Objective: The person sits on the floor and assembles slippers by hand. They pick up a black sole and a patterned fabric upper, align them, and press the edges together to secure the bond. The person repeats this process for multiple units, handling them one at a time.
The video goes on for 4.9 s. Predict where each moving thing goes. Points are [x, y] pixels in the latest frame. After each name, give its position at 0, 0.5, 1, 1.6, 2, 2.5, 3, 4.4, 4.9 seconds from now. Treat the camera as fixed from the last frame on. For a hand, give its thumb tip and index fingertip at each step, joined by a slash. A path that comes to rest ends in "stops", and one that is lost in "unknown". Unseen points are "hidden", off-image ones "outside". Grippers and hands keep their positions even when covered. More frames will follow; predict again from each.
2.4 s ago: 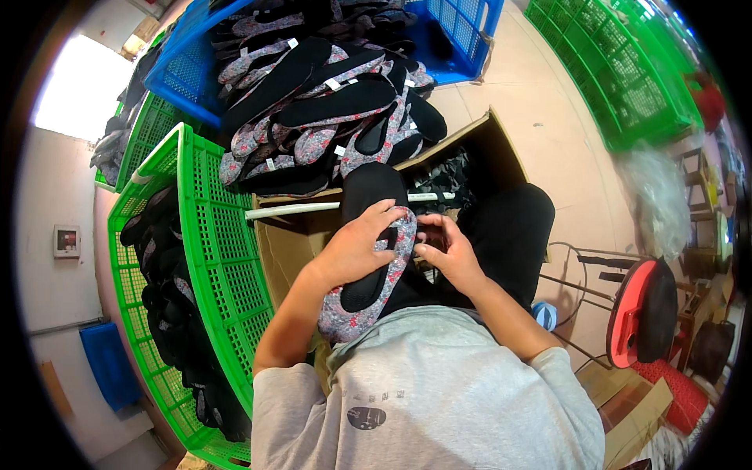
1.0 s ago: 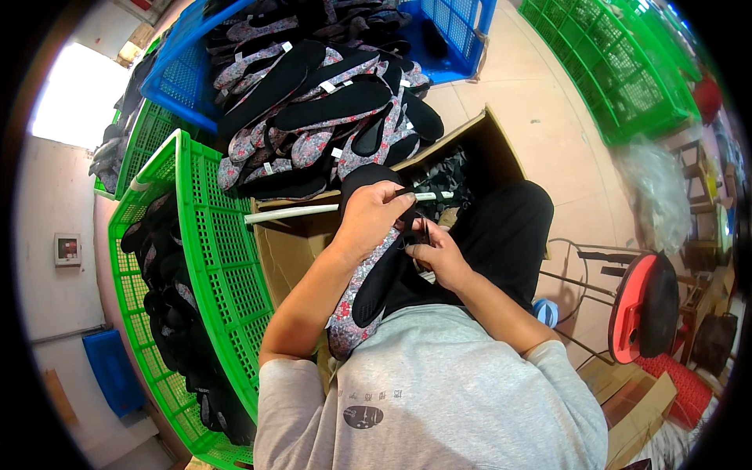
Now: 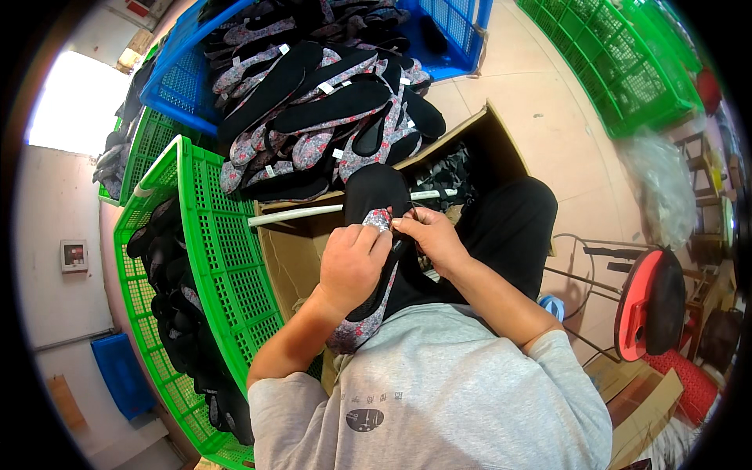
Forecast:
small metal thread snips: [414, 215] [409, 217] [409, 216] [442, 195] [399, 246] [396, 245] [396, 244] [402, 257] [407, 246]
left hand: [382, 249]/[388, 236] [380, 256]/[378, 254] [383, 249]/[381, 240] [384, 255]/[384, 251] [380, 253]/[380, 250] [380, 253]/[381, 251] [380, 255]/[382, 251] [366, 216]/[374, 197] [380, 242]/[376, 234]
right hand: [394, 220]/[403, 229] [393, 224]/[404, 233] [393, 223]/[404, 232] [429, 194]/[415, 200] [409, 249]/[410, 250] [405, 246]/[409, 252] [403, 244]/[409, 250] [403, 264]/[400, 262] [411, 253]/[405, 246]

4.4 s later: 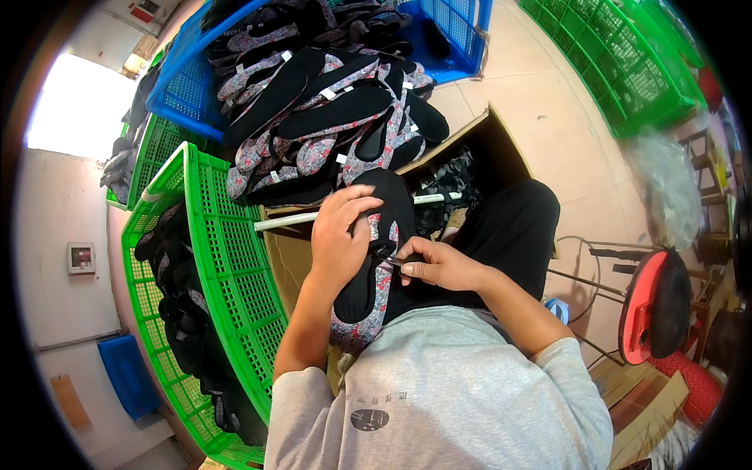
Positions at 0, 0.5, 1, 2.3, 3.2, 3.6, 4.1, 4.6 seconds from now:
floral and black fabric slipper: [365, 286] [377, 285] stops
small metal thread snips: [403, 261] [409, 250] [407, 247] [460, 221] [449, 250] [442, 248] [438, 243] [438, 241]
left hand: [367, 221]/[375, 202] [381, 246]/[377, 238] [384, 247]/[380, 239] [407, 250]/[404, 242] [437, 238]/[428, 243] [440, 233]/[429, 234] [444, 229]/[435, 230] [444, 229]/[436, 229]
right hand: [404, 268]/[402, 266] [412, 257]/[406, 250] [409, 255]/[404, 248] [436, 231]/[444, 235] [463, 253]/[457, 256] [452, 247]/[448, 255] [446, 242]/[446, 252] [445, 240]/[446, 250]

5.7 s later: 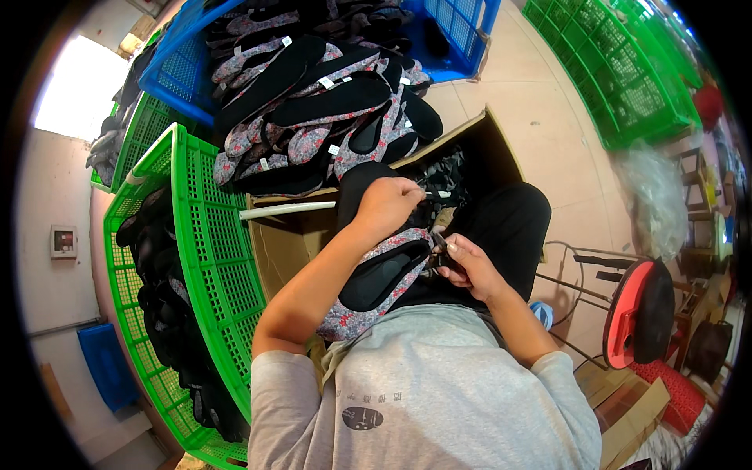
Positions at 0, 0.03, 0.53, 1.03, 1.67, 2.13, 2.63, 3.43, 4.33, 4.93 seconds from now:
small metal thread snips: [441, 242] [441, 242] [444, 241] [429, 239] [423, 226] [422, 226] [430, 234] [418, 257] [415, 252] [452, 238]
left hand: [418, 198]/[419, 199] [414, 198]/[416, 199] [396, 247]/[394, 242] [387, 245]/[391, 239] [393, 252]/[398, 242] [393, 258]/[400, 253] [396, 264]/[397, 264] [398, 260]/[396, 263] [401, 260]/[399, 265] [383, 218]/[379, 218]
right hand: [450, 243]/[440, 251] [452, 243]/[441, 250] [435, 250]/[432, 238] [419, 248]/[421, 247] [414, 241]/[416, 248] [413, 243]/[415, 248] [427, 237]/[422, 238] [427, 255]/[439, 252] [425, 254]/[434, 253] [436, 249]/[438, 245]

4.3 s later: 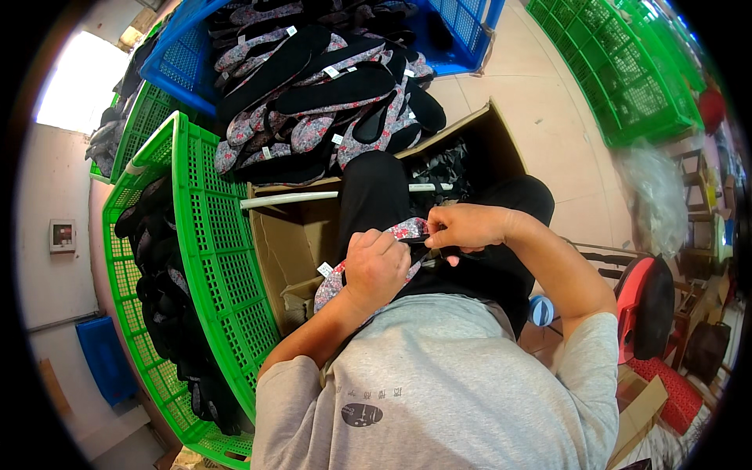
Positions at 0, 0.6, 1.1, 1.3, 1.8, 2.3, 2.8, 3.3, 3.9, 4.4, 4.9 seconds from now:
floral and black fabric slipper: [376, 268] [379, 274] [377, 272] [376, 272] [373, 273] [385, 250] [389, 246] [395, 236] [411, 248] [409, 257] [417, 268]
small metal thread snips: [419, 241] [456, 228] [445, 238] [443, 237] [455, 220] [482, 190] [461, 185] [449, 196] hidden hidden [443, 215]
left hand: [405, 249]/[403, 254] [388, 206]/[384, 205] [434, 178]/[430, 173] [421, 180]/[424, 166] [408, 235]/[426, 197] [389, 196]/[415, 174] [396, 200]/[423, 169] [411, 188]/[421, 144] [427, 186]/[428, 165] [408, 226]/[414, 211] [410, 243]/[429, 242]
right hand: [429, 243]/[438, 243] [440, 239]/[441, 236] [431, 247]/[432, 245] [429, 247]/[430, 244] [435, 230]/[432, 217] [456, 193]/[456, 182] [428, 193]/[431, 174] [420, 215]/[435, 158] [442, 194]/[441, 170] [445, 229]/[437, 216] [429, 241]/[424, 233]

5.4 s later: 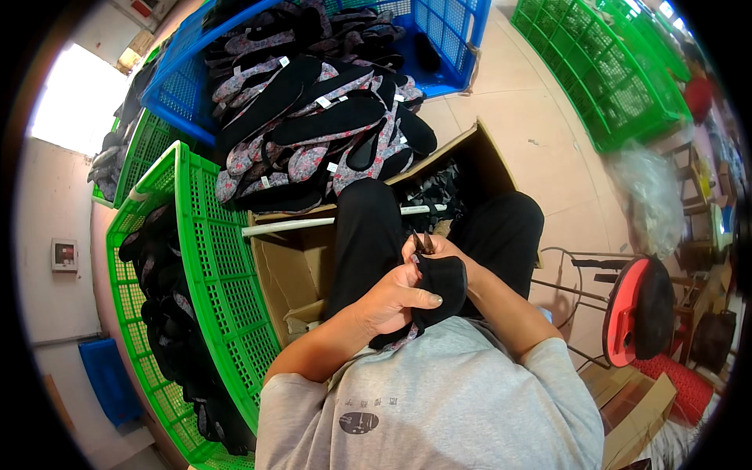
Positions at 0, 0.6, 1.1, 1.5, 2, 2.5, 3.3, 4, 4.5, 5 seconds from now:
floral and black fabric slipper: [430, 294] [432, 296] [390, 260] [381, 253] [376, 254] [381, 257] stops
small metal thread snips: [423, 243] [421, 244] [444, 241] [435, 243] [425, 251] [424, 252] [423, 256] [422, 248] [408, 219] [405, 202]
left hand: [434, 301]/[449, 274] [425, 312]/[454, 277] [406, 277]/[410, 235] [401, 239]/[402, 227] [398, 231]/[392, 224] [383, 251]/[371, 226] [339, 241]/[335, 239] [359, 235]/[355, 224] [373, 232]/[368, 226] [373, 231]/[372, 229]
right hand: [409, 258]/[408, 259] [406, 257]/[407, 260] [424, 255]/[421, 249] [412, 262]/[413, 249] [406, 264]/[415, 260] [405, 263]/[414, 259] [406, 267]/[411, 262] [401, 255]/[407, 247] [387, 222]/[385, 217] [386, 209]/[393, 211]

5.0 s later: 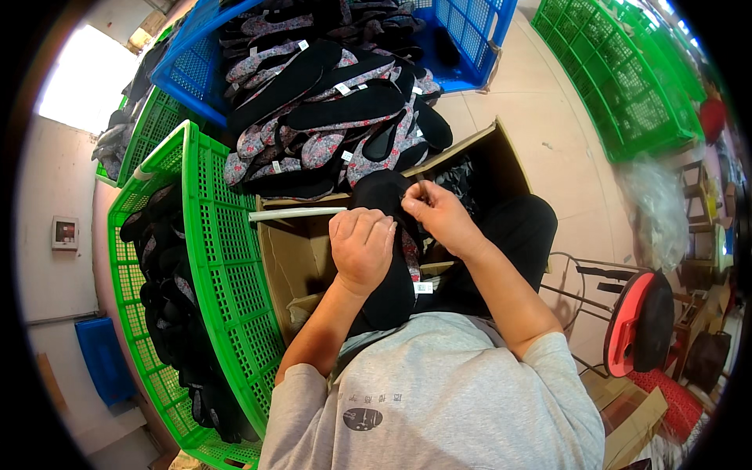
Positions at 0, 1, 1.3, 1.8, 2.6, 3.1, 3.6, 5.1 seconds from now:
floral and black fabric slipper: [392, 256] [387, 255] [386, 254] [379, 256] [365, 228] [376, 226] [390, 212] [455, 242]
small metal thread snips: [424, 197] [432, 239] [431, 247] [431, 252] [439, 256] [456, 225] [456, 219] hidden
left hand: [390, 225]/[390, 223] [368, 230]/[350, 209] [371, 236]/[357, 224] [347, 244]/[341, 245] [329, 224]/[316, 214] [377, 256]/[388, 228] [375, 212]/[379, 193] [429, 228]/[434, 237]
right hand: [405, 203]/[411, 206] [408, 252]/[421, 237] [409, 260]/[420, 247] [417, 264]/[418, 257] [417, 263]/[418, 240] [438, 232]/[427, 221] [456, 206]/[444, 225] [464, 259]/[469, 237]

